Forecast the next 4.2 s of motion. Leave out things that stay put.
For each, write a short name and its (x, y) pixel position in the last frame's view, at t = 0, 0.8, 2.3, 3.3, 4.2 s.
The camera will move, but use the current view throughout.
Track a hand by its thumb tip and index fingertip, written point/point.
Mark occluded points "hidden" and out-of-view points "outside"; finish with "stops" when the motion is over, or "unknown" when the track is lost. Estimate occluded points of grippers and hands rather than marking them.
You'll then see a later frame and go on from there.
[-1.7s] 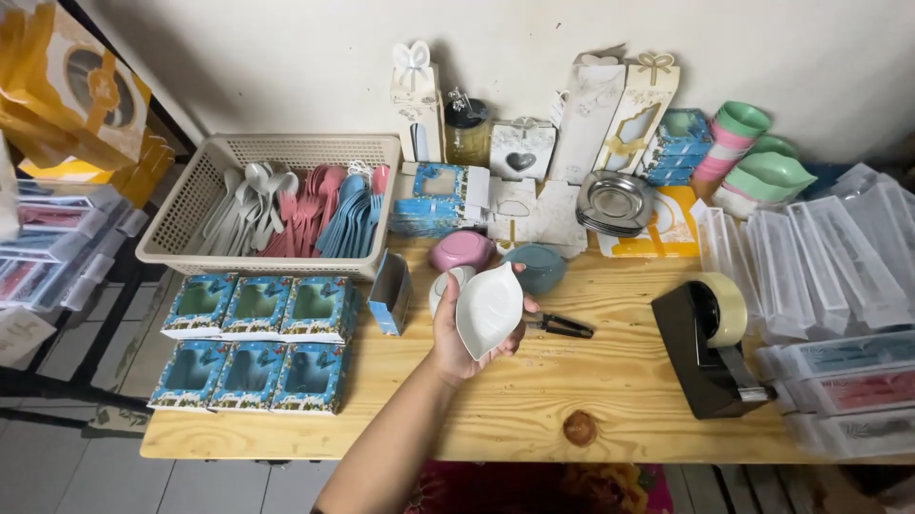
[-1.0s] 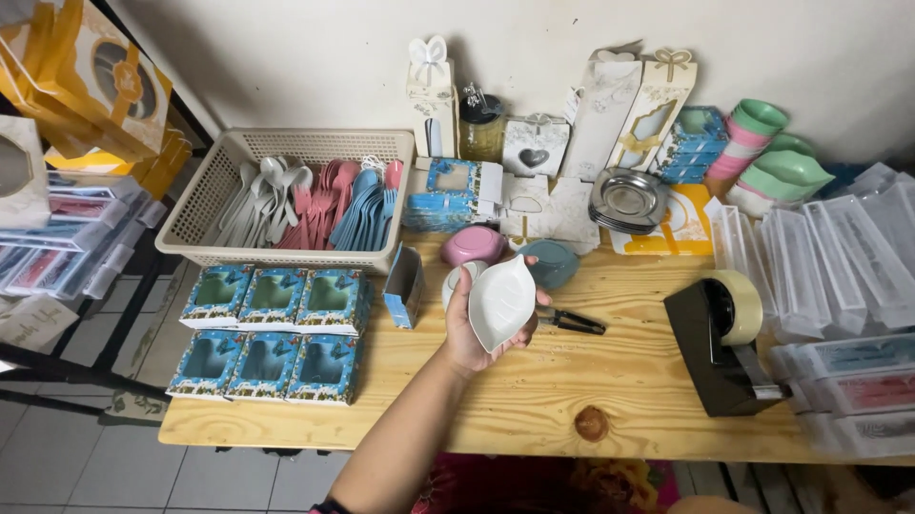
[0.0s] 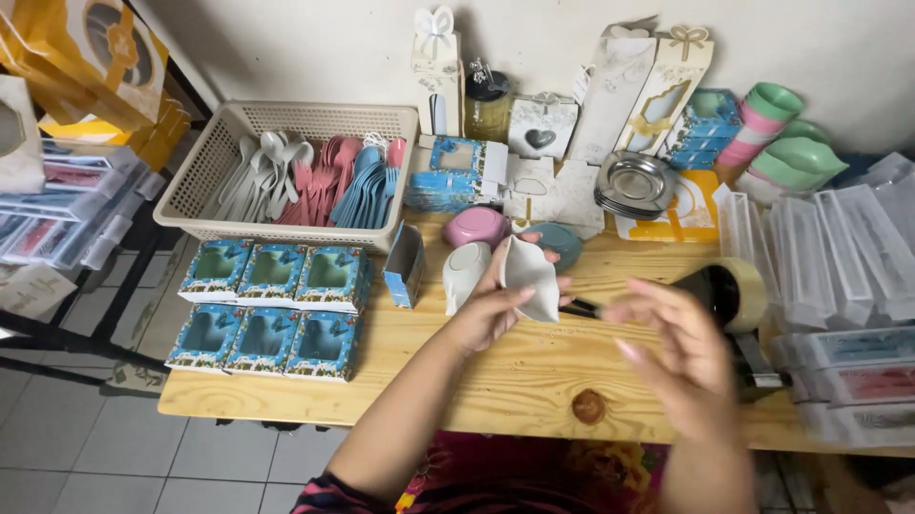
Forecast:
white leaf-shaped dish: (530, 280) (652, 339) (645, 310) (632, 225) (581, 242)
blue window gift box: (403, 266) (403, 266) (530, 325) (552, 270) (548, 273)
left hand: (526, 285)/(534, 238) (502, 343)/(500, 342) (520, 320)/(495, 280) (540, 271)/(519, 239) (536, 271)/(517, 246)
right hand: (645, 354)/(664, 292) (667, 361)/(658, 339) (624, 328)/(648, 289) (628, 217)/(640, 204) (602, 231)/(599, 233)

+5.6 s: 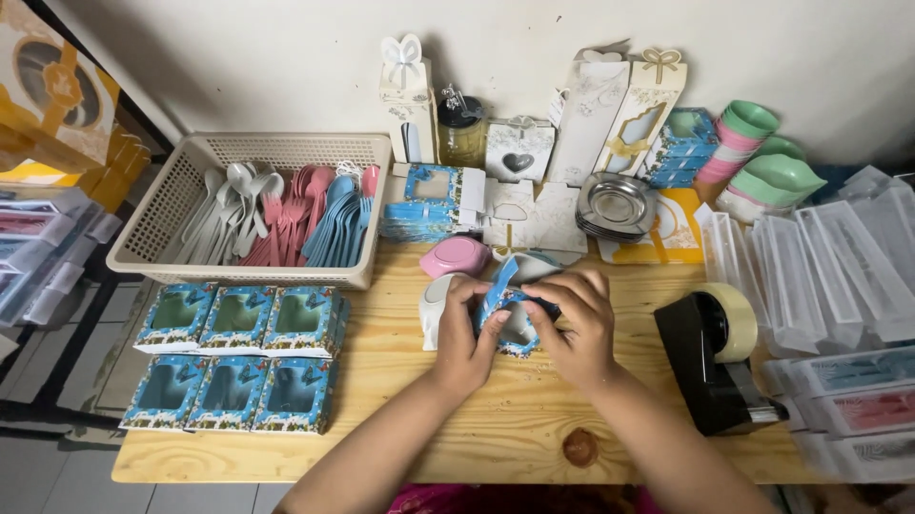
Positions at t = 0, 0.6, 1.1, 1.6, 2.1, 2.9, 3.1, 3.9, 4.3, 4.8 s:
white leaf-shaped dish: (513, 327) (523, 320) (512, 319) (508, 294) hidden hidden hidden hidden hidden hidden
blue window gift box: (512, 314) (520, 310) (519, 308) (518, 289) (519, 299) (518, 306) (518, 306) (507, 300) (504, 306) (454, 321)
left hand: (502, 308)/(485, 287) (502, 305)/(513, 277) (485, 298)/(494, 287) (534, 328)/(483, 256) (532, 331)/(503, 272) (541, 331)/(510, 275) (539, 332)/(512, 274) (532, 324)/(489, 265) (533, 328)/(496, 277) (487, 344)/(454, 297)
right hand: (526, 297)/(521, 288) (530, 295)/(526, 284) (528, 311)/(561, 242) (532, 296)/(536, 272) (525, 310)/(533, 300) (535, 298)/(535, 282) (535, 299)/(535, 283) (517, 319)/(510, 275) (513, 313)/(507, 291) (557, 340)/(562, 295)

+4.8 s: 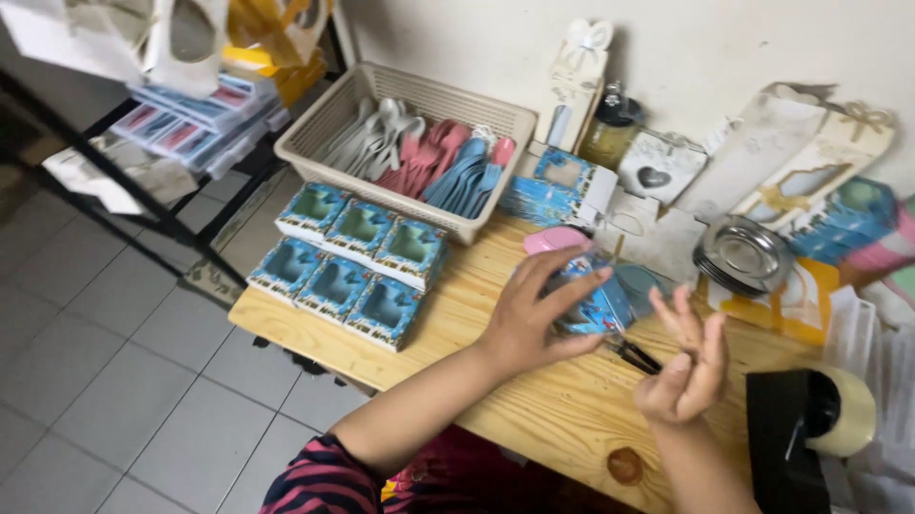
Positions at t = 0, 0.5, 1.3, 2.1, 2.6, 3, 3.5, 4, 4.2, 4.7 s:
blue window gift box: (589, 297) (258, 263) (283, 257) (305, 261) (309, 259) (314, 259) (293, 269) stops
left hand: (607, 331)/(601, 274) (289, 272)/(243, 225) (315, 266)/(251, 215) (345, 257)/(318, 207) (346, 257)/(327, 216) (355, 259)/(335, 210) (347, 255)/(330, 208) outside outside (46, 390)/(49, 359)
right hand: (681, 355)/(708, 313) (678, 320)/(690, 295) (673, 305)/(677, 288) (672, 307)/(677, 289) (670, 308)/(672, 290) (669, 310)/(673, 292) (673, 316)/(673, 298) (404, 474)/(388, 442) (420, 492)/(414, 481) outside/(452, 491)

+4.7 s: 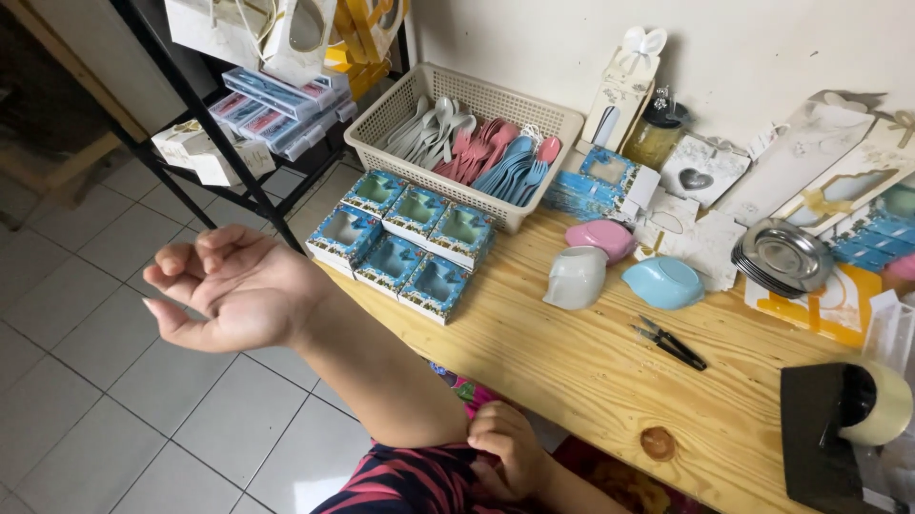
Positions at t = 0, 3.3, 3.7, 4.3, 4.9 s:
stack of white leaf-shaped dishes: (576, 277) (576, 277) (576, 277) (599, 279) (581, 245)
right hand: (479, 463)/(474, 435) (525, 402)/(464, 406) (622, 338)/(613, 334) (749, 301)/(744, 287) (739, 300)/(732, 288)

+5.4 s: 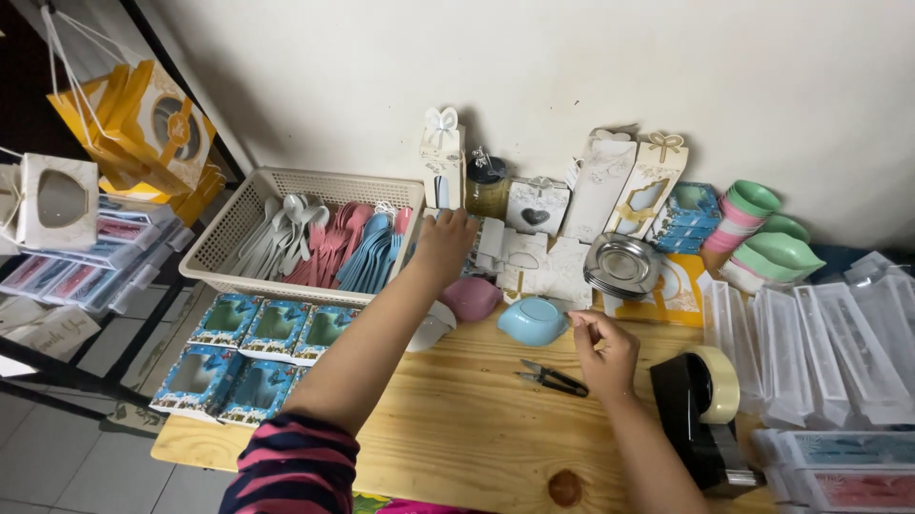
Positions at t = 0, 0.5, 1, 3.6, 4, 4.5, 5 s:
blue window gift box: (472, 236) (470, 240) (538, 299) (559, 323) (528, 329) (526, 327) (509, 317)
left hand: (451, 256)/(465, 236) (439, 257)/(462, 237) (493, 303)/(527, 290) outside/(692, 468) (536, 316)/(511, 287) (514, 313)/(522, 315) (497, 298)/(504, 298)
right hand: (580, 319)/(570, 312) (569, 323)/(562, 318) (598, 315)/(584, 299) (590, 312)/(572, 309) (563, 316)/(545, 306) (544, 325)/(544, 314) (559, 319)/(569, 292)

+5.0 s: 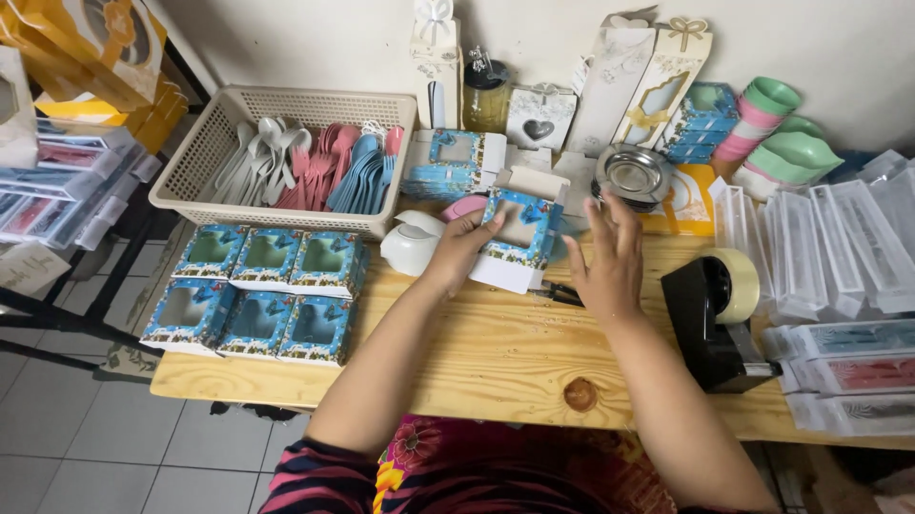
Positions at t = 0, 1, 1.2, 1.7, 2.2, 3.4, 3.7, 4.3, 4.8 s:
blue window gift box: (519, 230) (549, 258) (551, 259) (545, 266) (538, 280) (545, 257) (547, 261) stops
left hand: (503, 213)/(510, 214) (538, 273)/(524, 210) (536, 271)/(514, 208) (539, 266)/(536, 228) (533, 255)/(531, 232) (539, 281)/(541, 222) (553, 288)/(548, 229) stops
right hand: (571, 232)/(584, 198) (550, 265)/(572, 242) (564, 256)/(604, 212) (580, 245)/(570, 216) (577, 252)/(575, 234) (563, 263)/(579, 271) (572, 258)/(585, 240) (581, 257)/(582, 238) (580, 259)/(583, 248)

